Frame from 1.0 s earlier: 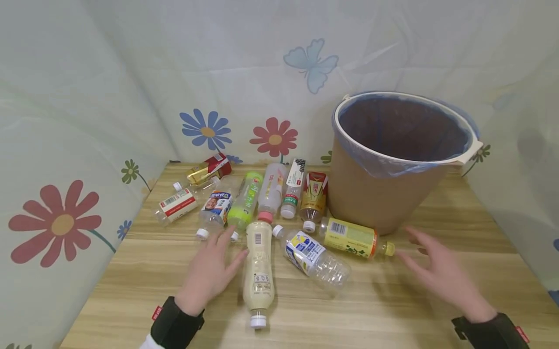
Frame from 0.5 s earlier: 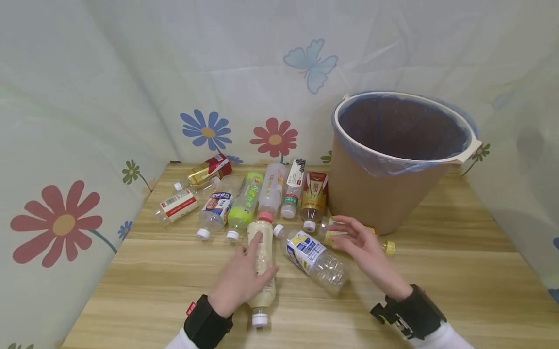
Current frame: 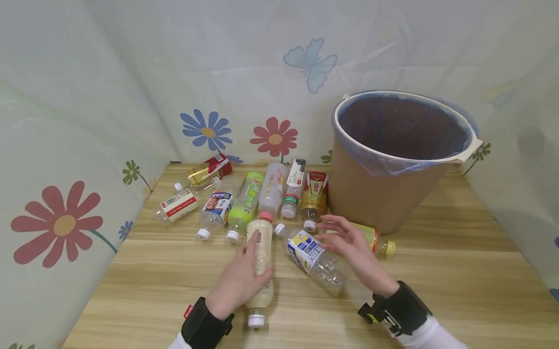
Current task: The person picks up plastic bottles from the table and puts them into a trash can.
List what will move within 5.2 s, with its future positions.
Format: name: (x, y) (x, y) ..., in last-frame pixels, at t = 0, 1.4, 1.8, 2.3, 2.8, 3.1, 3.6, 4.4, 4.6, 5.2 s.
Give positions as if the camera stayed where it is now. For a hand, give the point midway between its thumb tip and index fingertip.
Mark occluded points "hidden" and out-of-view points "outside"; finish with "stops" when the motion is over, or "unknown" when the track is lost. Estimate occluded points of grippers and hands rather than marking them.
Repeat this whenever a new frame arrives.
cream-labelled plastic bottle: (259, 269) (302, 214) (307, 209) (330, 156) (384, 86) (378, 97) (365, 143) hidden hidden hidden
brown trash can with blue liner: (397, 161) (397, 161) (397, 161) (397, 161) (397, 161) (397, 161) (397, 161) (386, 158) (375, 155) (372, 154)
left hand: (270, 246) (295, 192) (289, 192) (284, 192) (284, 197) (285, 199) (285, 201) (282, 205) (279, 206) (264, 212)
right hand: (325, 225) (314, 207) (319, 201) (345, 146) (387, 85) (385, 103) (382, 116) (347, 147) (340, 145) (343, 162)

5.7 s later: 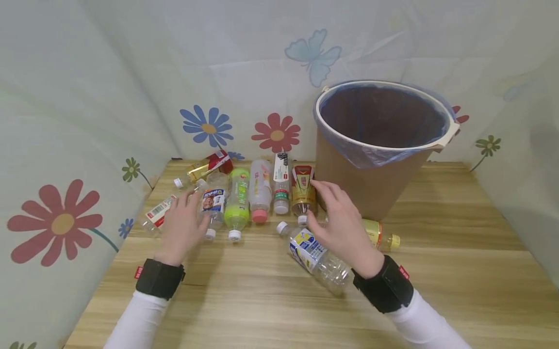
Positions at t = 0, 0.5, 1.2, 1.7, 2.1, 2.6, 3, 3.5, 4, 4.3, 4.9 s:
clear bottle with red and white label: (162, 210) (174, 206) (178, 208) (186, 195) (233, 187) (281, 190) (301, 195) (314, 202) (318, 204) (321, 194) (362, 119)
left hand: (213, 201) (187, 202) (187, 205) (192, 195) (239, 184) (284, 185) (299, 185) (305, 191) (298, 192) (290, 189) (289, 190)
right hand: (314, 196) (303, 203) (306, 204) (311, 205) (310, 203) (310, 198) (319, 186) (321, 186) (318, 185) (323, 172) (371, 94)

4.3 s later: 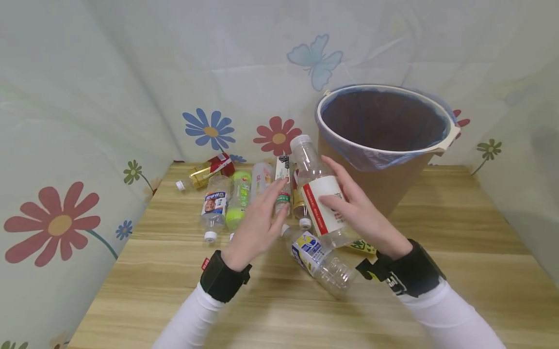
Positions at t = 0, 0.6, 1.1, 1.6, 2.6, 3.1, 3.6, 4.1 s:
clear bottle with red and white label: (322, 197) (364, 122) (395, 89) (392, 112) (368, 141) stops
left hand: (292, 191) (291, 193) (291, 194) (292, 195) (292, 207) (319, 237) (324, 247) (322, 253)
right hand: (325, 175) (373, 98) (402, 69) (394, 93) (380, 141) (354, 189) (345, 201) (346, 201)

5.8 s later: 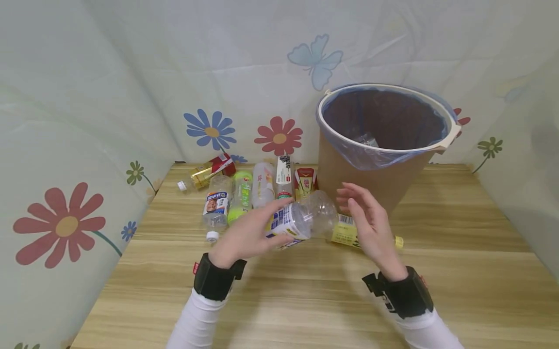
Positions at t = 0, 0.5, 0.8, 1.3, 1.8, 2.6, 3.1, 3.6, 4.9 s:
clear bottle with blue, white and yellow label: (295, 220) (304, 202) (309, 204) (313, 209) (318, 213) (321, 217) (332, 189) (367, 111) (385, 138)
left hand: (297, 218) (300, 198) (305, 198) (305, 197) (305, 201) (300, 205) (295, 196) (301, 198) (301, 202)
right hand: (348, 192) (337, 196) (331, 199) (329, 201) (327, 203) (329, 200) (339, 167) (380, 85) (400, 96)

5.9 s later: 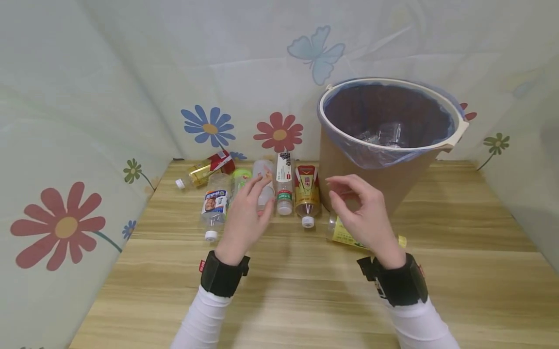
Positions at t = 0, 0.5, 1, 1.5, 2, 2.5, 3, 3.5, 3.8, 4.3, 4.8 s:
clear bottle with blue, white and orange label: (216, 202) (216, 202) (216, 202) (218, 200) (211, 202) (211, 202) (211, 200) (214, 185) (241, 179) (290, 181) (305, 189)
left hand: (277, 187) (264, 189) (232, 189) (225, 198) (215, 202) (217, 202) (215, 200) (218, 183) (243, 178) (286, 184) (303, 191)
right hand: (333, 188) (314, 200) (294, 202) (267, 208) (267, 211) (267, 212) (270, 211) (286, 206) (301, 204) (319, 188) (326, 184)

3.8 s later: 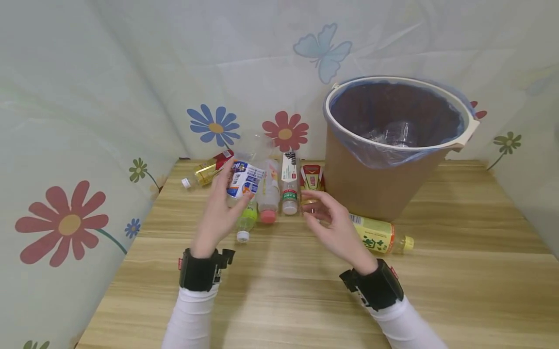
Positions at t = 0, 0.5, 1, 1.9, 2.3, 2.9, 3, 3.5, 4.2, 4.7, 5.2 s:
clear bottle with blue, white and orange label: (247, 177) (297, 180) (312, 188) (315, 194) (313, 197) (327, 168) (333, 154) (374, 91) (392, 92) hidden hidden
left hand: (249, 177) (292, 184) (309, 191) (301, 189) (293, 190) (294, 185) (298, 185) (306, 187) (305, 189) (297, 187) (269, 181)
right hand: (306, 203) (325, 188) (332, 184) (324, 191) (320, 193) (335, 158) (342, 145) (381, 82) (407, 72) (380, 95) (350, 152)

